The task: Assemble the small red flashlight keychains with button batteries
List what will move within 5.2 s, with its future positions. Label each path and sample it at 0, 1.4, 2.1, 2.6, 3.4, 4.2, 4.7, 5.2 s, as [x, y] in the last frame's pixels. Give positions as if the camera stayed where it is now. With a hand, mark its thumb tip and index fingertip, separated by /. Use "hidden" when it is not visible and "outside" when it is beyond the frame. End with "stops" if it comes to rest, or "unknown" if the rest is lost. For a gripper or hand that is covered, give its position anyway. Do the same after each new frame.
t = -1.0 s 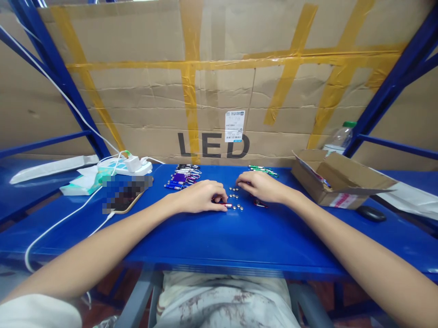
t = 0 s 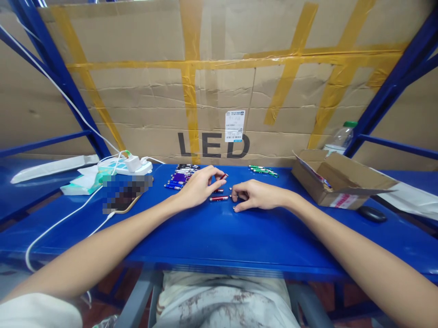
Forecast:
red flashlight tube: [222, 178] [221, 181] [223, 190] [224, 191] [223, 193] stops
silver button battery: hidden [236, 206] [238, 185] [238, 185] [235, 186] [233, 191] hidden hidden
left hand: [226, 181]/[224, 179] [227, 185]/[226, 182] [232, 195]/[230, 191] [231, 196]/[232, 194] [230, 198]/[230, 196] [230, 200]/[231, 197] [231, 201]/[231, 201] [232, 201]/[234, 200]
right hand: [234, 211]/[236, 205] [239, 206]/[238, 206] [239, 184]/[242, 184] [241, 186]/[241, 186] [235, 187]/[236, 186] [232, 192]/[233, 190] [231, 194]/[232, 193] [232, 194]/[236, 194]

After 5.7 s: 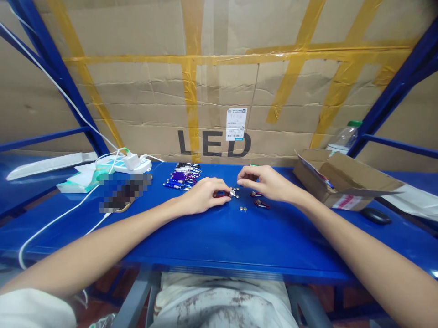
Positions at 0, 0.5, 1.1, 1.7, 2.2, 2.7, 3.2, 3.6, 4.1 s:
silver button battery: [241, 209] [241, 208] hidden hidden [238, 192] [233, 184] [231, 189] hidden hidden
right hand: [237, 182]/[240, 186] [239, 210]/[246, 205] [243, 208]/[243, 208] [242, 206]/[244, 208] [239, 194]/[242, 194] [235, 183]/[233, 184] [231, 189]/[230, 190] [231, 192]/[230, 195] [237, 187]/[232, 191]

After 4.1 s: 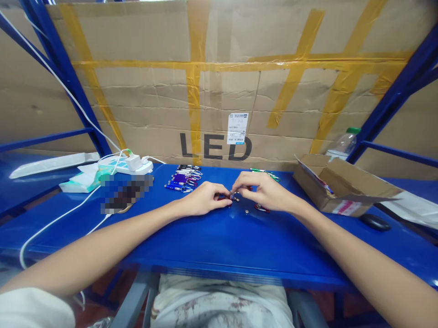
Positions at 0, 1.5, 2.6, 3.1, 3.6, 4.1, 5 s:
silver button battery: [246, 211] [240, 210] [241, 181] [237, 185] stops
right hand: [237, 190]/[233, 195] [240, 211]/[243, 214] [242, 180]/[242, 185] [238, 186]/[237, 188] [240, 188]/[235, 191] [239, 186]/[234, 188] [243, 183]/[236, 185]

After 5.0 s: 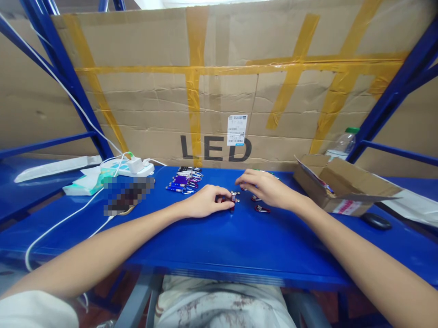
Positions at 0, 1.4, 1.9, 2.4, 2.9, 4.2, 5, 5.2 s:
silver button battery: [240, 186] [232, 196] hidden hidden hidden hidden hidden hidden
right hand: [243, 184]/[236, 186] [233, 197]/[234, 198] [233, 196]/[236, 200] [232, 199]/[235, 200] [235, 201]/[235, 199] [232, 197]/[234, 200] [239, 182]/[240, 181] [244, 178]/[244, 178]

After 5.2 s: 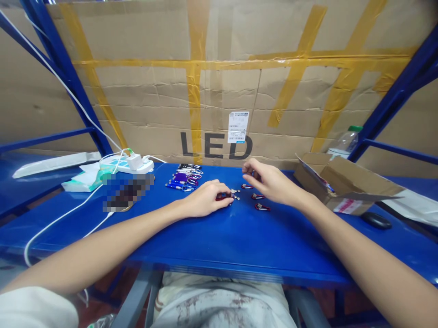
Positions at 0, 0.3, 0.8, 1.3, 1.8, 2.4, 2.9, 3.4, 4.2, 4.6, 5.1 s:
red flashlight tube: [224, 195] [225, 189] [226, 186] [226, 186] [227, 186] [229, 186] [229, 183] [228, 181] [223, 185] [227, 183] [223, 182]
left hand: [234, 200]/[232, 201] [233, 194]/[235, 189] [232, 189]/[232, 180] [233, 190]/[233, 180] [233, 192]/[236, 180] [234, 191]/[237, 187] [233, 185]/[235, 184] [230, 181]/[235, 183] [232, 185]/[231, 188] [231, 187]/[230, 186] [233, 181]/[233, 184]
right hand: [245, 176]/[245, 176] [247, 189]/[252, 191] [250, 203]/[259, 203] [258, 206]/[259, 209] [249, 189]/[250, 194] [246, 177]/[242, 180] [241, 180]/[240, 180] [241, 180]/[236, 178] [235, 184]/[239, 182] [233, 185]/[238, 182] [235, 179]/[238, 181]

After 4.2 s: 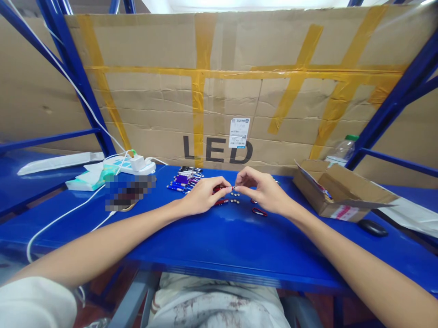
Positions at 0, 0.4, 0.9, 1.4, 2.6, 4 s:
right hand: [235, 188]/[239, 186] [232, 188]/[238, 186] [235, 183]/[237, 185] [231, 181]/[236, 190] [233, 183]/[236, 190] [250, 201]/[254, 203]

